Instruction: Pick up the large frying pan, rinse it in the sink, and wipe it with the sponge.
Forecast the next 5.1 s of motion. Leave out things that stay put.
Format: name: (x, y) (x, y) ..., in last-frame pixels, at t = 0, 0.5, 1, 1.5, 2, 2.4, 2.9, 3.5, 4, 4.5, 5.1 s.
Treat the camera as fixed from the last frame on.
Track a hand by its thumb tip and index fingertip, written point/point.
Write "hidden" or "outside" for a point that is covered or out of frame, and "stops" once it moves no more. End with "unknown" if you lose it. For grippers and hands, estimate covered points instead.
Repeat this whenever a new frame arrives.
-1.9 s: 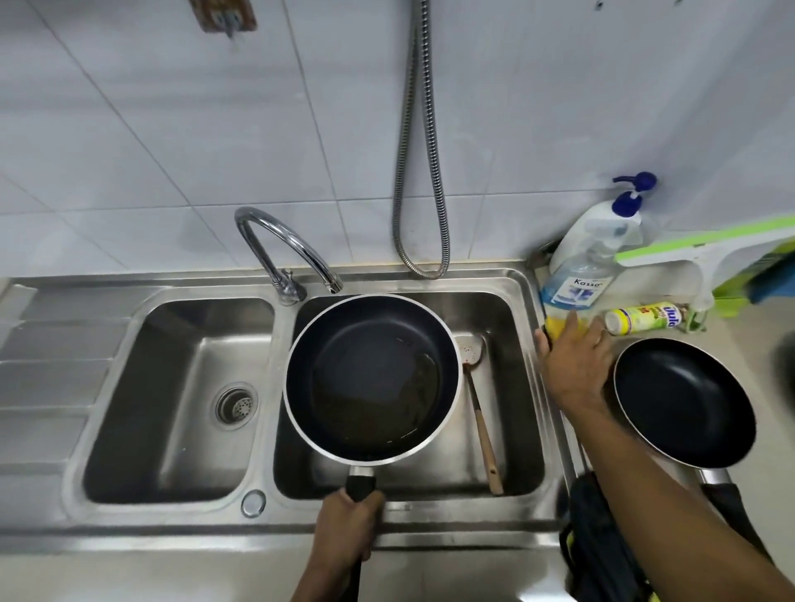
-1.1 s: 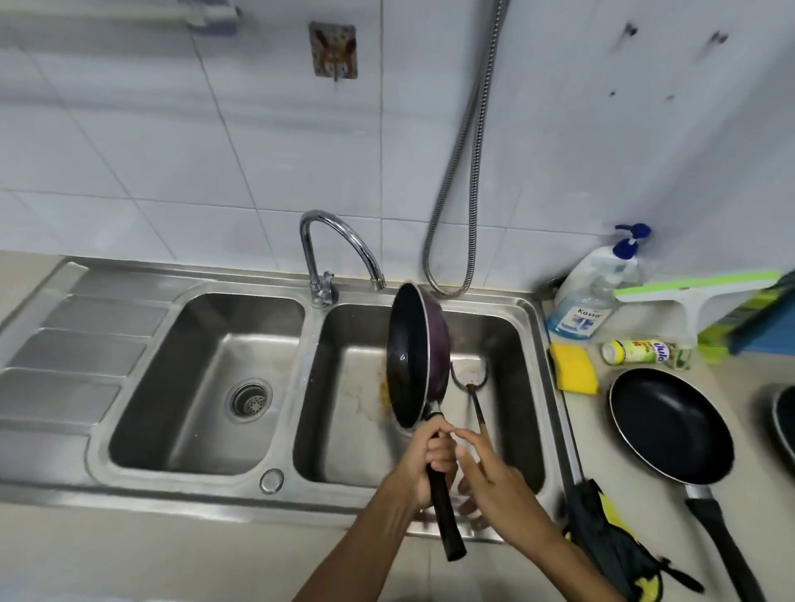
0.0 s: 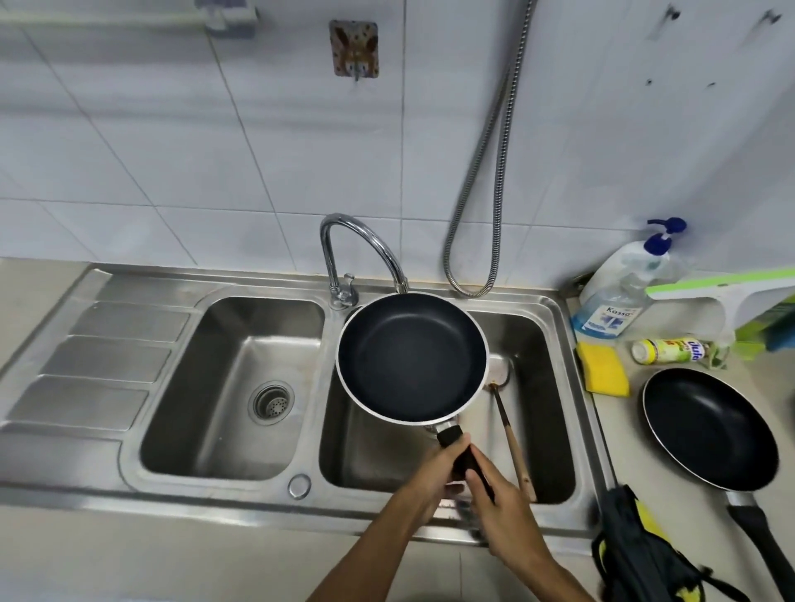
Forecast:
large purple frying pan with black interior: (412, 359) (404, 357) (405, 356) (406, 356) (404, 356) (415, 366) (440, 356) (437, 361) (407, 364) (445, 352) (454, 341)
chrome faucet lever: (348, 288) (348, 288) (350, 284) (350, 294) (353, 308) (353, 308) (353, 308) (353, 308) (353, 308) (353, 308) (348, 312)
left hand: (473, 437)/(475, 453) (458, 437)/(461, 452) (365, 308)/(355, 296) (343, 334)/(337, 299) (384, 373)/(370, 357) (445, 449)/(446, 451) (474, 449)/(483, 456) (480, 457)/(486, 462) (456, 455)/(463, 459) (487, 443)/(493, 445) (332, 346)/(332, 346)
right hand: (463, 467)/(462, 439) (455, 464)/(451, 435) (452, 465)/(451, 437) (456, 468)/(457, 439) (452, 458)/(449, 443) (452, 458)/(445, 456) (480, 459)/(472, 448) (485, 468)/(476, 456) (464, 466)/(454, 456) (492, 453)/(484, 442) (495, 452)/(496, 427)

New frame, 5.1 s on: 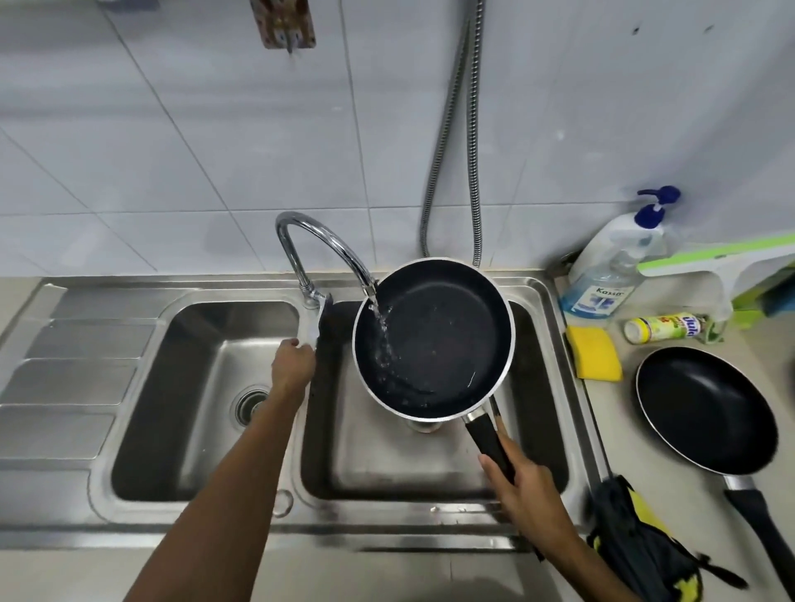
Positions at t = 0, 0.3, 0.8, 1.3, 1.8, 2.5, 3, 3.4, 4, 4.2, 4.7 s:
large purple frying pan with black interior: (434, 340) (438, 342) (439, 344) (445, 351) (408, 376) (419, 401) (494, 418) (483, 383) (507, 336) (531, 328) (565, 355)
dark grey and yellow cloth: (643, 546) (643, 546) (643, 546) (643, 546) (643, 546) (642, 527) (440, 352) (443, 427) (455, 334) (497, 252) (449, 346)
chrome faucet lever: (318, 317) (321, 310) (316, 279) (317, 289) stops
left hand: (306, 353)/(307, 352) (312, 331)/(317, 330) (330, 285)/(332, 282) (412, 436)/(417, 435) (485, 451)/(492, 484) (449, 496)/(423, 532) (449, 559)/(415, 574) (429, 526)/(405, 536) (452, 481)/(425, 491) (480, 483)/(448, 487) (491, 500)/(463, 507)
right hand: (483, 457)/(482, 431) (497, 460)/(508, 416) (507, 465)/(510, 416) (499, 482)/(509, 439) (484, 484)/(466, 488) (657, 572)/(663, 523) (408, 408)/(403, 362) (442, 479)/(415, 434) (437, 386)/(423, 343) (490, 284)/(487, 244) (440, 374)/(435, 322)

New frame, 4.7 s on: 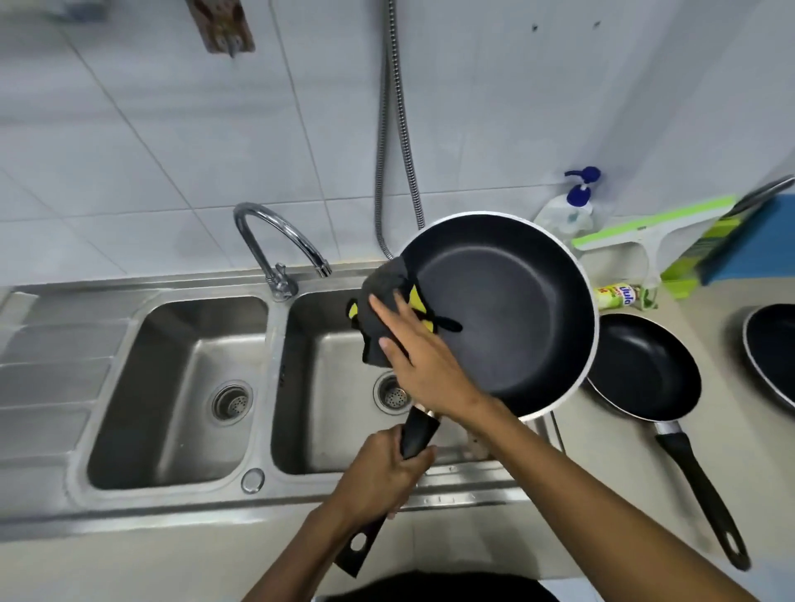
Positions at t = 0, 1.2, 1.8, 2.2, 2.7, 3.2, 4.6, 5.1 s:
large purple frying pan with black interior: (496, 315) (456, 325) (454, 304) (442, 311) (457, 331) (447, 321) (445, 417) outside
dark grey and yellow cloth: (391, 313) (411, 277) (488, 279) (498, 305) (450, 238) (402, 350) (574, 454) (574, 454)
left hand: (434, 447)/(411, 456) (411, 446)/(387, 459) (390, 411)/(372, 404) (374, 411)/(357, 416) (353, 429)/(351, 426) (373, 425)/(362, 424) (527, 535)/(544, 573) outside
right hand: (382, 336)/(375, 290) (420, 287)/(407, 254) (505, 284)/(483, 267) (492, 357)/(467, 325) (455, 234)/(460, 234) (412, 389)/(391, 369) outside/(546, 553) outside

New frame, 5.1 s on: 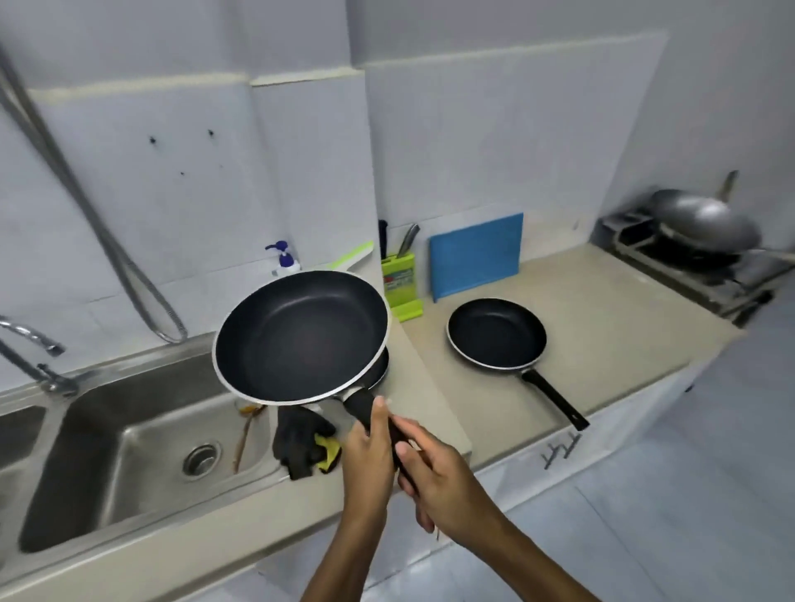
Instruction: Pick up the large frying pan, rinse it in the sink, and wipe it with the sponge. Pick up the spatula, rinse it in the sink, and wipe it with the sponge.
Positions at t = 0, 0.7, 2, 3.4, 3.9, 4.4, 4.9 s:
large purple frying pan with black interior: (302, 338) (532, 309) (569, 310) (569, 326) (572, 312) (572, 312) hidden
left hand: (381, 396)/(393, 440) (657, 330)/(655, 361) (708, 283)/(718, 291) (704, 325)/(701, 328) (710, 333)/(681, 336) (631, 412)/(599, 430) (469, 528)/(421, 561)
right hand: (401, 439)/(387, 410) (662, 350)/(647, 339) (718, 291)/(702, 289) (708, 330)/(693, 322) (710, 333)/(688, 321) (625, 395)/(594, 402) (476, 498)/(442, 485)

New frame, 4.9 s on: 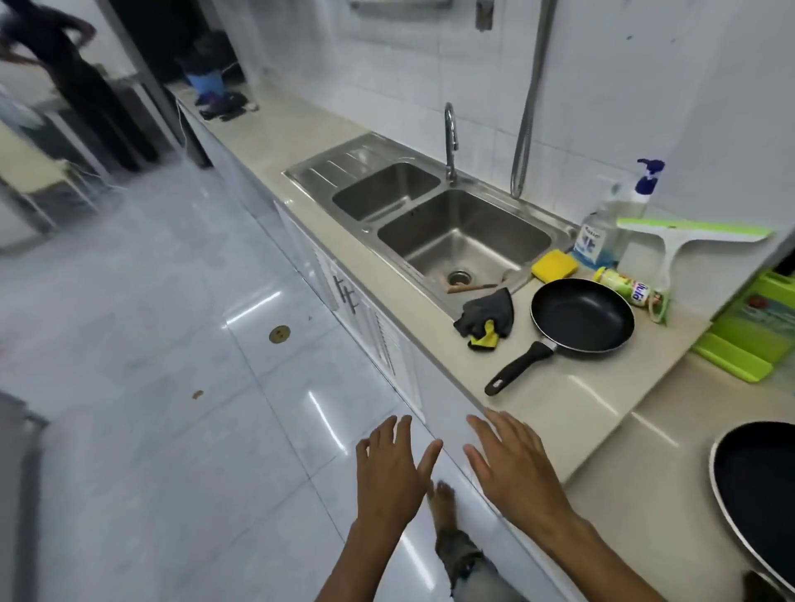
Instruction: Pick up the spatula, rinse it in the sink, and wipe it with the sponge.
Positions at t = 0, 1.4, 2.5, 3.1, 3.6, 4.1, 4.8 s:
metal spatula with wooden handle: (482, 285) (480, 267) (451, 206) (445, 206) (445, 210) (443, 212) (442, 231)
chrome faucet lever: (452, 171) (452, 171) (447, 167) (444, 162) (447, 149) (446, 147) (439, 140)
left hand: (437, 440)/(409, 412) (441, 207)/(444, 196) (440, 173)/(444, 159) (435, 177)/(439, 164) (450, 166)/(456, 150) (451, 168)/(460, 154) (441, 215)/(444, 224)
right hand: (468, 449)/(470, 417) (462, 264)/(474, 261) (433, 205)/(444, 195) (429, 203)/(443, 196) (428, 208)/(442, 203) (426, 212)/(439, 206) (436, 210)/(445, 205)

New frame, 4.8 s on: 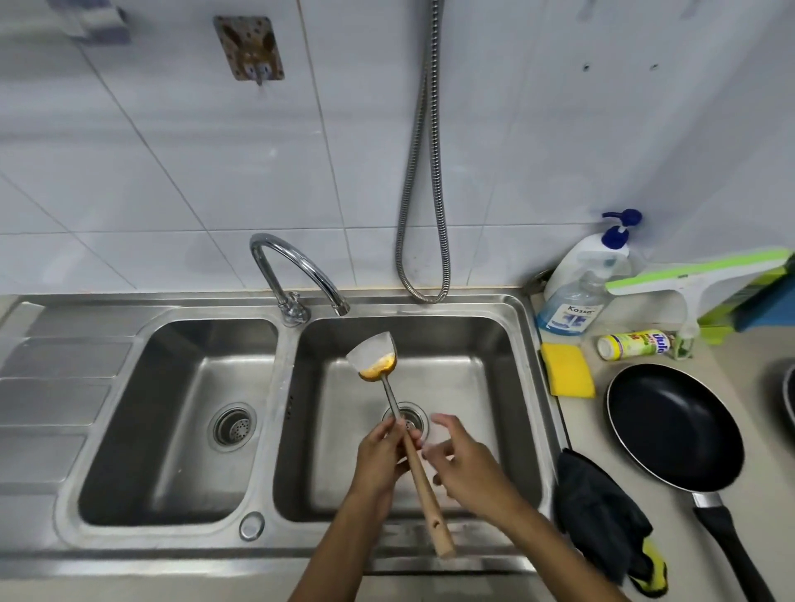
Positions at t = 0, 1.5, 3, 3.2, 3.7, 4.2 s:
metal spatula with wooden handle: (401, 428) (418, 431) (410, 420) (391, 410) (395, 406) (413, 417)
yellow sponge: (568, 370) (438, 347) (458, 373) (456, 369) (407, 334) (424, 344)
left hand: (404, 423)/(415, 428) (414, 442)/(426, 451) (414, 436)/(411, 416) (399, 430)/(387, 406) (399, 430)/(391, 402) (411, 442)/(412, 414)
right hand: (423, 441)/(421, 416) (440, 358)/(436, 349) (452, 372)/(453, 359) (451, 367)/(451, 355) (406, 337)/(406, 329) (424, 345)/(424, 338)

